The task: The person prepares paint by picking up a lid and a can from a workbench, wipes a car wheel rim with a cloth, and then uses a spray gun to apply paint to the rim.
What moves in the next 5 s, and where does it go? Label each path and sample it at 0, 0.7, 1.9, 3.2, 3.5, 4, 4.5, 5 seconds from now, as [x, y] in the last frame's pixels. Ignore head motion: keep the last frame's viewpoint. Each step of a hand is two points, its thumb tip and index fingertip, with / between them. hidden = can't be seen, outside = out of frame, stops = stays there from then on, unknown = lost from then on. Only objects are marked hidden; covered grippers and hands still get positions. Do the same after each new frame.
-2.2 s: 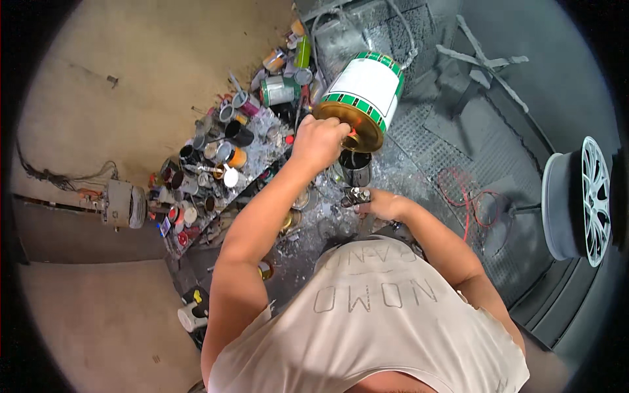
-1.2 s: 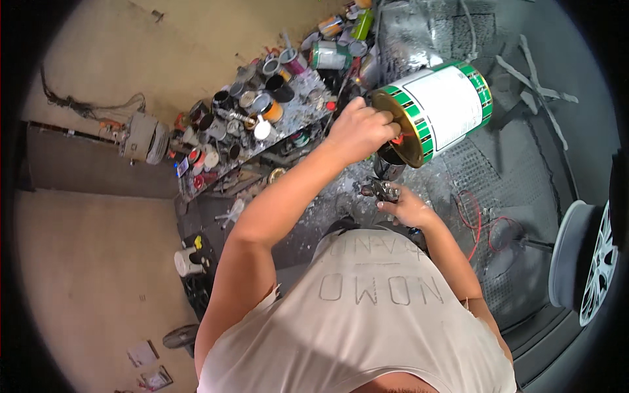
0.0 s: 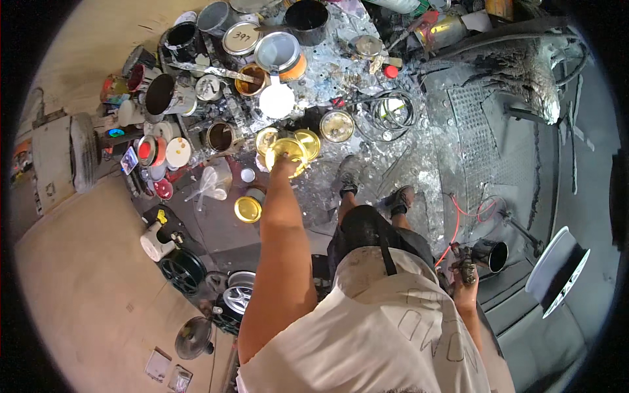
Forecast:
green and white paint can with gold top: [286, 157] [302, 159] hidden hidden hidden hidden hidden hidden
spray gun with black paint cup: [472, 263] [463, 225] [507, 271] [570, 303] [571, 311] [542, 332] [555, 314] [559, 312]
white multi-spoke wheel rim: [560, 274] [560, 274] [560, 274] [560, 274] [560, 274] [558, 279] [556, 283] [553, 291]
left hand: [303, 162]/[287, 152] [440, 209]/[435, 207] [513, 257]/[508, 254] [579, 263]/[578, 261] [578, 274]/[579, 273] [578, 264]/[580, 261] [565, 285]/[559, 289] [565, 281]/[561, 290]
right hand: [456, 269]/[458, 264] [452, 243]/[455, 232] [510, 272]/[511, 269] [570, 304]/[570, 297] [573, 306]/[571, 305] [545, 326]/[542, 327] [557, 314]/[555, 311] [561, 313]/[559, 308]

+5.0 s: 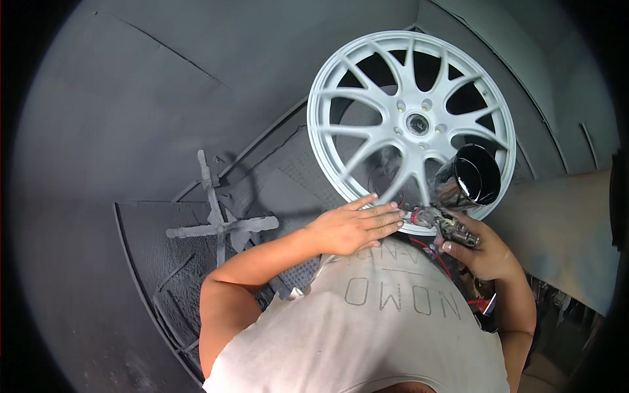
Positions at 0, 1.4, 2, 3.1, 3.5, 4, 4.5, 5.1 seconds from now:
spray gun with black paint cup: [448, 218] [440, 214] [440, 209] [559, 179] [505, 261] [546, 277] [474, 305] [494, 297]
white multi-spoke wheel rim: [415, 128] [437, 137] [436, 136] [445, 137] [442, 138] [442, 141] stops
left hand: [377, 248]/[400, 225] [357, 234]/[381, 214] [342, 212]/[362, 192] [385, 201]/[396, 180] [424, 207]/[439, 191] [416, 320]/[431, 313] [412, 286]/[412, 276] [421, 258]/[429, 238]
right hand: [444, 247]/[438, 215] [435, 245]/[426, 212] [434, 241]/[426, 204] [542, 191]/[542, 178] [487, 282]/[498, 249] [531, 283]/[533, 272] [464, 317]/[468, 295] [482, 310]/[491, 290]

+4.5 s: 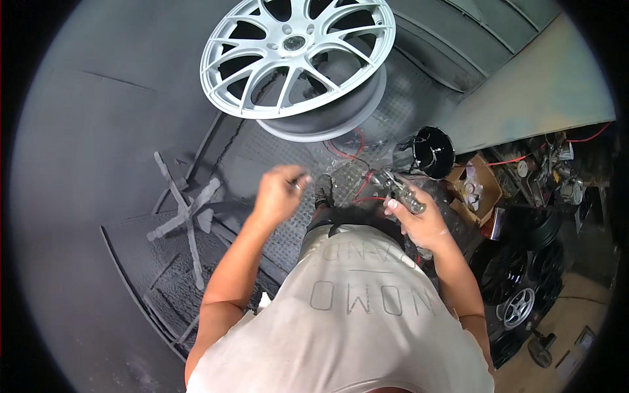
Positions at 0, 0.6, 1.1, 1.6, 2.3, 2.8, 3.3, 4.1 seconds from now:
spray gun with black paint cup: [401, 184] [434, 172] [428, 169] [412, 193] [413, 190] [435, 175] [469, 158] [484, 149]
left hand: [309, 181]/[306, 172] [297, 143]/[285, 117] [294, 145]/[285, 118] [293, 144]/[284, 118] [291, 143]/[284, 117] [292, 142]/[284, 118] [289, 142]/[283, 119] [243, 126]/[246, 115]
right hand: [390, 201]/[390, 176] [421, 191]/[426, 167] [418, 188]/[423, 167] [403, 208]/[405, 183] [406, 208]/[406, 180] [421, 197]/[424, 171] [449, 179]/[456, 154] [463, 165]/[472, 137]

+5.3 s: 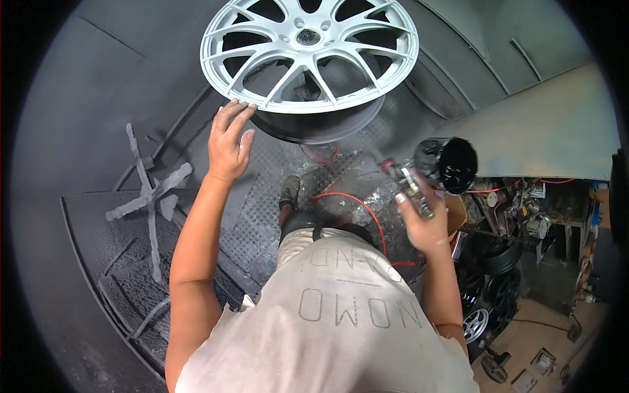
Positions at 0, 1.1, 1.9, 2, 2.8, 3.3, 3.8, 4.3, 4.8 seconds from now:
spray gun with black paint cup: [415, 181] [386, 182] [424, 176] [428, 175] [392, 194] [407, 192] [435, 187] [438, 195] [422, 209]
left hand: [254, 129]/[254, 107] [253, 130]/[253, 106] [221, 109]/[225, 93] [215, 100]/[219, 86] [255, 132]/[257, 109] [249, 127]/[252, 107] stops
right hand: [401, 198]/[409, 174] [375, 200]/[379, 177] [411, 189]/[415, 173] [417, 187]/[422, 170] [382, 208]/[385, 185] [395, 207]/[399, 189] [416, 201]/[424, 181] [422, 209]/[430, 185] [407, 225]/[413, 194]

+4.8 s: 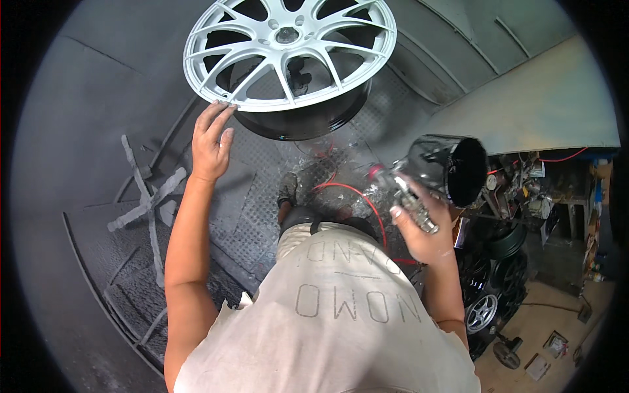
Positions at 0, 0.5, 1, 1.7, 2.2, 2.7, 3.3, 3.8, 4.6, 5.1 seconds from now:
spray gun with black paint cup: [411, 193] [403, 203] [469, 159] [435, 161] [416, 166] [377, 178] [362, 180] [412, 169] [417, 161] [395, 177]
left hand: [232, 128]/[233, 107] [214, 123]/[221, 106] [224, 102]/[224, 88] [229, 98]/[218, 89] [230, 98]/[219, 90] [229, 99]/[218, 91] [224, 98]/[215, 87] [208, 85]/[201, 74] [243, 131]/[237, 104] [233, 128]/[230, 102]
right hand: [397, 210]/[401, 178] [396, 226]/[394, 190] [447, 175]/[458, 149] [414, 181]/[423, 159] [401, 183]/[406, 160] [368, 194]/[370, 171] [357, 196]/[357, 174] [403, 184]/[406, 166] [404, 176]/[409, 157] [386, 195]/[388, 172]

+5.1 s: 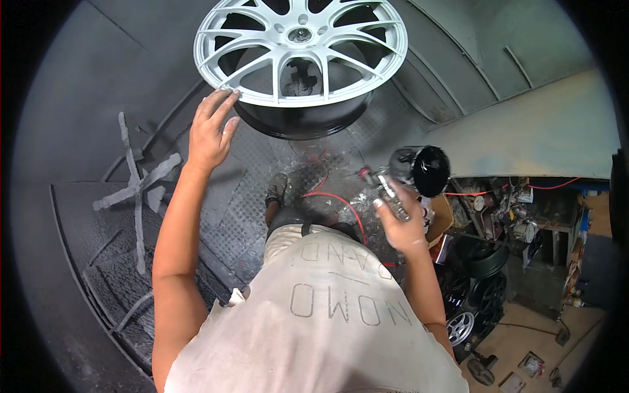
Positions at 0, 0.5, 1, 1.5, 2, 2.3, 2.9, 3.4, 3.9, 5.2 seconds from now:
spray gun with black paint cup: [391, 187] [392, 197] [415, 191] [448, 181] [436, 190] [449, 169] [431, 166] [423, 166] [391, 177] [430, 171]
right hand: [380, 203]/[385, 182] [381, 214]/[383, 189] [402, 208]/[407, 181] [426, 198]/[434, 174] [417, 209]/[424, 177] [429, 180]/[441, 158] [411, 180]/[419, 161] [404, 180]/[413, 160] [379, 192]/[386, 172] [417, 182]/[425, 167]

